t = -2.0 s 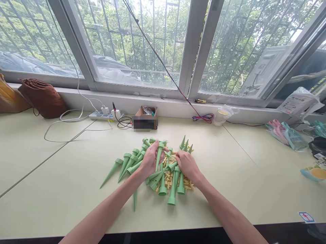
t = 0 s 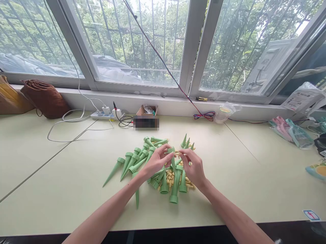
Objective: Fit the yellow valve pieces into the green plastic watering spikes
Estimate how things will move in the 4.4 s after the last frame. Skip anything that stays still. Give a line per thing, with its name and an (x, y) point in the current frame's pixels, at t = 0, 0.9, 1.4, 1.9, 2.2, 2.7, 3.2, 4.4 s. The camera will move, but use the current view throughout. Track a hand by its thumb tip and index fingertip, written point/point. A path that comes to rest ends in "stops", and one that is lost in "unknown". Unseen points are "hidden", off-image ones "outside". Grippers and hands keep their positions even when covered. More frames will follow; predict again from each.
right hand: (182, 154)/(178, 153) (180, 157)/(177, 150) (180, 156)/(177, 152) (181, 156)/(178, 157) (181, 155)/(179, 159) (181, 155)/(181, 164) (178, 158)/(176, 153) (180, 157)/(177, 161)

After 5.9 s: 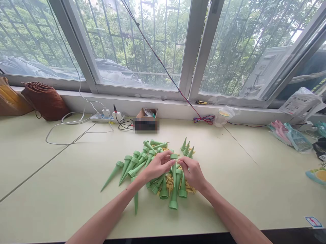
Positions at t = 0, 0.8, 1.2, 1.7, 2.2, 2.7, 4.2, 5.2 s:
green plastic watering spike: (174, 165) (175, 165) (175, 165) (172, 163) (174, 163) (174, 164) (175, 164) (169, 151)
yellow valve piece: (178, 161) (179, 161) (179, 160) (177, 157) (178, 158) (179, 158) (180, 159) (172, 145)
left hand: (177, 160)/(175, 158) (177, 162)/(176, 159) (177, 162)/(176, 159) (174, 158)/(172, 155) (175, 159)/(172, 155) (176, 162)/(175, 157) (177, 163)/(177, 160) (170, 147)/(168, 147)
right hand: (180, 161)/(178, 166) (181, 160)/(183, 169) (181, 160)/(186, 169) (177, 165)/(176, 159) (179, 163)/(177, 159) (180, 163)/(177, 160) (181, 160)/(179, 163) (174, 142)/(176, 151)

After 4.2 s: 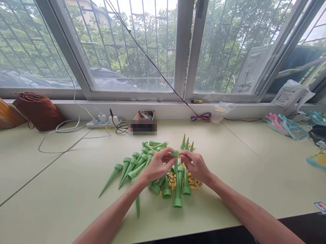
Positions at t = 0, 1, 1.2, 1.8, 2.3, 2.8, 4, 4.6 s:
green plastic watering spike: (176, 161) (168, 146) (169, 130) (174, 128) (169, 130) (169, 131) (169, 128) (173, 130)
yellow valve piece: (180, 155) (170, 141) (174, 124) (181, 125) (174, 124) (175, 126) (176, 123) (179, 126)
left hand: (178, 160)/(177, 157) (169, 142)/(167, 143) (173, 129)/(169, 128) (177, 128)/(176, 128) (171, 127)/(169, 127) (173, 129)/(170, 128) (172, 126)/(169, 127) (176, 129)/(174, 127)
right hand: (182, 156)/(180, 160) (173, 137)/(175, 146) (175, 121)/(179, 133) (177, 119)/(182, 130) (174, 125)/(173, 127) (176, 126)/(180, 136) (174, 127)/(172, 126) (179, 119)/(186, 135)

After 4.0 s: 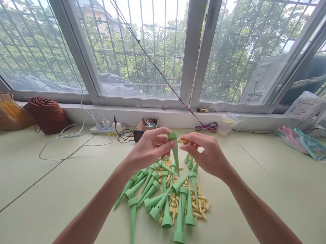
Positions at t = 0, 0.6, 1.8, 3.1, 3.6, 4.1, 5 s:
green plastic watering spike: (175, 148) (180, 150) (175, 149) (179, 145) (176, 149) (182, 148) (184, 147)
yellow valve piece: (183, 141) (186, 145) (183, 142) (186, 145) (181, 141) (189, 144) (184, 140)
left hand: (179, 145)/(175, 145) (183, 149)/(181, 146) (179, 145)/(175, 140) (181, 146)/(182, 146) (182, 145)/(176, 144) (185, 150)/(183, 151) (184, 151)/(186, 152)
right hand: (181, 146)/(178, 144) (187, 137)/(194, 155) (182, 144)/(180, 147) (185, 136)/(192, 154) (183, 140)/(184, 147) (188, 134)/(195, 151) (185, 137)/(193, 154)

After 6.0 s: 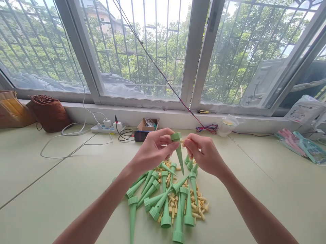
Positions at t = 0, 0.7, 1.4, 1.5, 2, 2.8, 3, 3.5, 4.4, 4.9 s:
left hand: (184, 146)/(178, 145) (182, 143)/(175, 142) (181, 141)/(175, 141) (183, 142)/(177, 143) (186, 148)/(184, 148) (180, 139)/(176, 141) (180, 139)/(175, 139) (183, 143)/(177, 143) (185, 145)/(180, 143) (183, 142)/(186, 137)
right hand: (185, 139)/(189, 152) (181, 142)/(183, 145) (184, 141)/(183, 145) (186, 139)/(186, 149) (187, 136)/(192, 153) (183, 140)/(180, 137) (186, 141)/(181, 141) (187, 140)/(187, 149) (186, 136)/(190, 154) (181, 142)/(186, 158)

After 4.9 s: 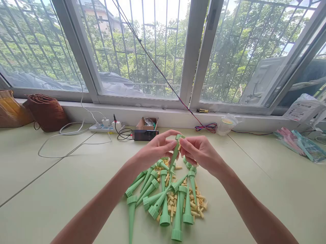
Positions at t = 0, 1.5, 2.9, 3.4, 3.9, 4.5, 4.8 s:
green plastic watering spike: (176, 149) (176, 151) (177, 147) (205, 175) (201, 173) (201, 173) hidden
yellow valve piece: (180, 146) hidden (184, 140) hidden hidden hidden hidden
left hand: (181, 141)/(185, 136) (181, 146)/(189, 139) (179, 136)/(175, 145) (183, 146)/(171, 155) (179, 144)/(182, 145) (179, 144)/(183, 141) (175, 141)/(180, 142)
right hand: (180, 141)/(185, 157) (178, 143)/(184, 160) (193, 145)/(187, 146) (206, 163)/(208, 169) (204, 162)/(205, 169) (206, 159)/(208, 155) (174, 156)/(174, 158)

